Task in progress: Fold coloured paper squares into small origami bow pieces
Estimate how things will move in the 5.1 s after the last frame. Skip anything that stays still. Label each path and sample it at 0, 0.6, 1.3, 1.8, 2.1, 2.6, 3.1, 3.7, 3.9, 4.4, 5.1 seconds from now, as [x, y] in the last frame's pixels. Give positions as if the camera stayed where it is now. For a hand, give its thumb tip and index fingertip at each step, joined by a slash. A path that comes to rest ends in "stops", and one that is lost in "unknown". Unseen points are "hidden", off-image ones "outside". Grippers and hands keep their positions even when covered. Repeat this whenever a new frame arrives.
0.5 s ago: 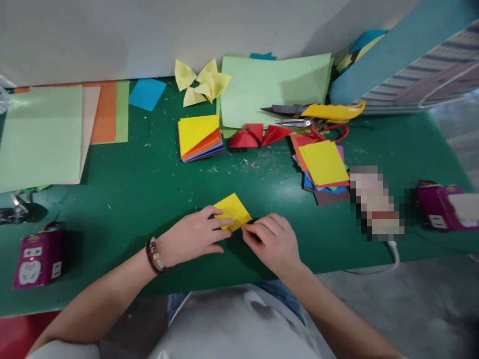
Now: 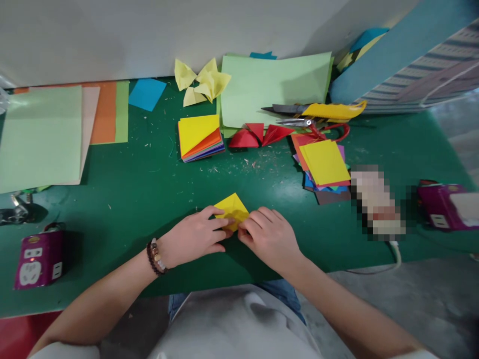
left hand: [227, 251]/[228, 237] [226, 251]/[231, 237] [227, 249]/[231, 235] [227, 249]/[231, 236] [228, 249]/[233, 235] [227, 250]/[233, 235] [227, 250]/[233, 235] [226, 251]/[234, 235] [225, 250]/[237, 233] [222, 250]/[236, 219] [223, 249]/[237, 222]
right hand: [242, 224]/[246, 233] [248, 220]/[247, 224] [248, 216]/[253, 216] [245, 224]/[248, 232] [258, 218]/[258, 225] [258, 217]/[257, 227] [261, 214]/[261, 224] [259, 217]/[258, 227] [242, 227]/[244, 237] [237, 229]/[236, 238] [241, 228]/[241, 238]

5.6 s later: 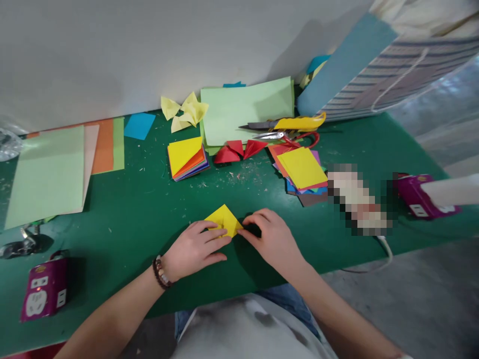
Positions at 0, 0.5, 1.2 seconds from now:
folded yellow origami paper: [224, 221] [223, 235] [218, 218]
left hand: [226, 258]/[233, 242] [217, 232]/[220, 202] [214, 210]/[204, 187]
right hand: [242, 228]/[245, 225] [239, 228]/[239, 220] [225, 205]/[226, 203]

